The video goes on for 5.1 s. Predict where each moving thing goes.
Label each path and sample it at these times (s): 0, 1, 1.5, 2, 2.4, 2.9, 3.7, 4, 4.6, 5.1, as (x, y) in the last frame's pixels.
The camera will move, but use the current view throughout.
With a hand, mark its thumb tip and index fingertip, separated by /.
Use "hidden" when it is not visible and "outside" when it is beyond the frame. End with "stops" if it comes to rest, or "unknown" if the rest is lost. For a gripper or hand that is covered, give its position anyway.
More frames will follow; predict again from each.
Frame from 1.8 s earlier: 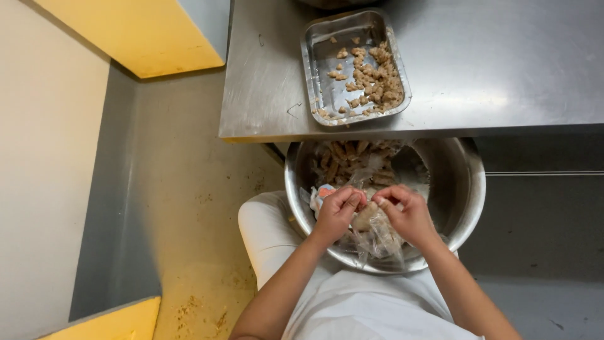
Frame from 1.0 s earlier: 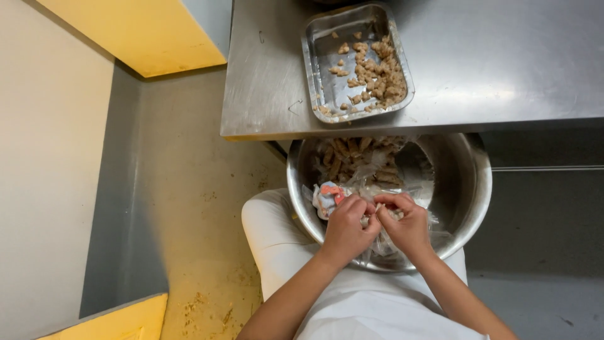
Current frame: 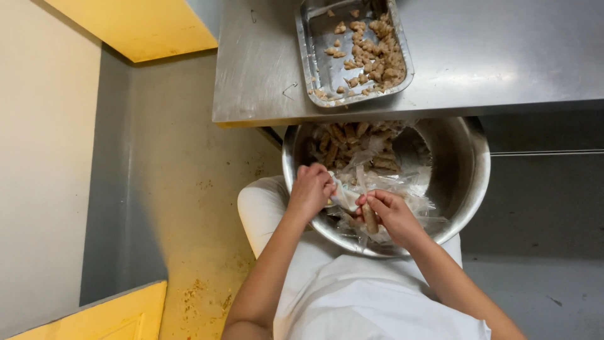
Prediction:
plastic-wrapped sausage: hidden hidden (403, 161) (399, 187) (373, 189) (386, 150) (361, 184) (368, 186) (377, 197) (384, 189)
white cloth with orange print: (341, 194) (299, 179) stops
left hand: (332, 189)/(330, 186) (359, 154)/(364, 129) (395, 207)/(395, 198) (405, 180)/(403, 183) (364, 163)/(369, 181) (321, 116)/(317, 106) (358, 172)/(356, 177) (359, 167)/(359, 172) (319, 130)/(328, 117) (302, 129)/(314, 110)
right hand: (365, 197)/(357, 201) (388, 174)/(391, 172) (395, 168)/(397, 164) (388, 193)/(376, 194) (375, 189)/(371, 198) (394, 131)/(385, 142) (372, 163)/(369, 163) (376, 161)/(371, 165) (386, 183)/(380, 190) (378, 187)/(375, 191)

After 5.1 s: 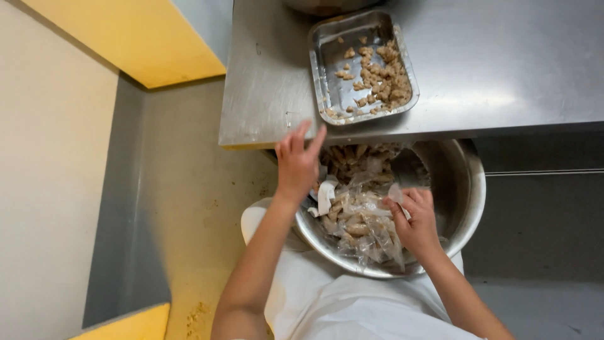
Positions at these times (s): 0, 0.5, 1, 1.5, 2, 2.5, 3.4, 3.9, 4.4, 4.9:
plastic-wrapped sausage: (394, 202) (365, 194) (368, 209) (361, 220) (363, 220) (359, 217) (331, 21) hidden hidden hidden
white cloth with orange print: (324, 194) (324, 194) (324, 194) (324, 194) (324, 194) (345, 204) (321, 189) stops
left hand: (313, 144)/(326, 126) (359, 197)/(364, 207) (366, 210)/(365, 206) (357, 220)/(358, 215) (363, 221)/(363, 218) (358, 210)/(353, 202) (319, 108)/(317, 70) (367, 154)/(379, 168) (325, 159)/(325, 144) (371, 214)/(367, 210)
right hand: (388, 201)/(385, 205) (375, 187)/(374, 184) (371, 208)/(370, 203) (361, 217)/(362, 208) (364, 225)/(357, 223) (360, 214)/(355, 218) (380, 172)/(376, 168) (377, 182)/(367, 181) (371, 197)/(366, 206) (379, 214)/(381, 219)

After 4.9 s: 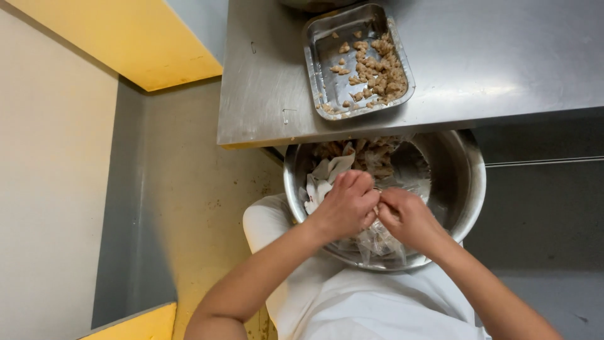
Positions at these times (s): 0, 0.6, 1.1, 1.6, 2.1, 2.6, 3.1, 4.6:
plastic-wrapped sausage: (378, 203) (436, 199) (362, 195) (367, 206) (367, 218) (369, 216) (368, 205) hidden
white cloth with orange print: (324, 179) (324, 179) (324, 179) (324, 179) (324, 179) (324, 179) (359, 189) (323, 163)
left hand: (372, 207)/(367, 203) (307, 142)/(326, 110) (355, 189)/(361, 192) (364, 204)/(363, 205) (365, 218)/(363, 214) (352, 172)/(356, 170) (347, 190)/(352, 191) (396, 166)/(406, 166)
right hand: (379, 207)/(382, 212) (427, 196)/(426, 198) (372, 186)/(369, 185) (369, 203)/(369, 202) (365, 218)/(366, 211) (369, 200)/(361, 203) (366, 204)/(359, 203) (412, 173)/(401, 165)

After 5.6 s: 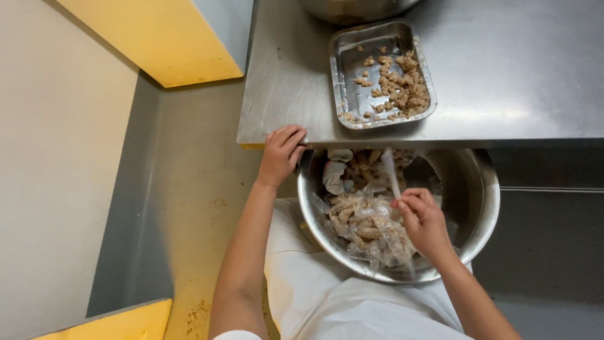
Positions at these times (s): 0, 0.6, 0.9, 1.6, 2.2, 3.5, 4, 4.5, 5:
plastic-wrapped sausage: (404, 212) (390, 212) (389, 213) (391, 212) (380, 213) (365, 216) (363, 215) hidden hidden
white cloth with orange print: (336, 172) (336, 172) (336, 172) (336, 172) (336, 172) (371, 188) (337, 178) stops
left hand: (305, 147)/(306, 132) (381, 193)/(389, 191) (320, 126)/(326, 124) (373, 191)/(380, 199) (374, 214)/(373, 213) (363, 201)/(363, 203) (371, 213)/(356, 184) (193, 247)/(184, 225) (274, 266)/(263, 258)
right hand: (400, 204)/(394, 206) (399, 189)/(393, 187) (399, 192)/(393, 194) (395, 196)/(392, 194) (380, 209)/(378, 201) (360, 210)/(358, 208) (374, 203)/(364, 201) (311, 276)/(311, 278) (279, 255)/(271, 256)

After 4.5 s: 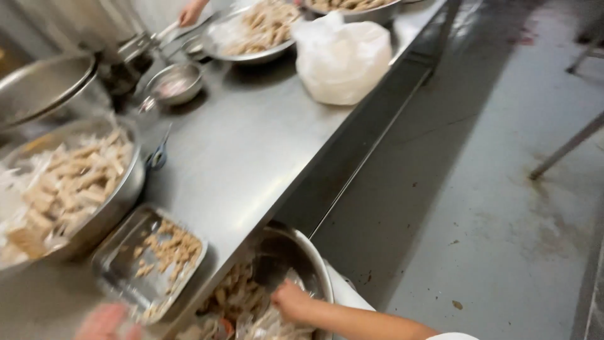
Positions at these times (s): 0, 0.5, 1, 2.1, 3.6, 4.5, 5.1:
plastic-wrapped sausage: hidden (230, 318) (295, 254) (325, 241) (316, 235) (321, 253) (327, 234)
left hand: (136, 327)/(119, 304) (232, 316)/(219, 312) (264, 222)/(276, 233) (314, 232)/(317, 237) (312, 236)/(311, 231) (316, 249)/(316, 244) (325, 229)/(324, 227)
right hand: (281, 306)/(281, 308) (232, 304)/(224, 308) (298, 248)/(296, 263) (329, 212)/(325, 211) (325, 230)/(323, 224) (324, 248)/(321, 248) (328, 227)/(317, 228)

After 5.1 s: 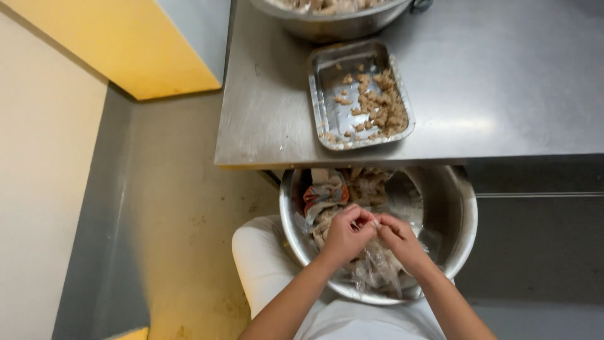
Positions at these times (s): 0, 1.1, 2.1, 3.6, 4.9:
plastic-wrapped sausage: (374, 229) (361, 248) (394, 228) (369, 217) (371, 215)
left hand: (374, 224)/(373, 222) (325, 203)/(334, 214) (388, 229)/(390, 228) (295, 161)/(298, 157) (373, 208)/(373, 215)
right hand: (376, 223)/(365, 221) (351, 241)/(347, 249) (397, 222)/(395, 223) (388, 208)/(384, 208) (370, 215)/(373, 219)

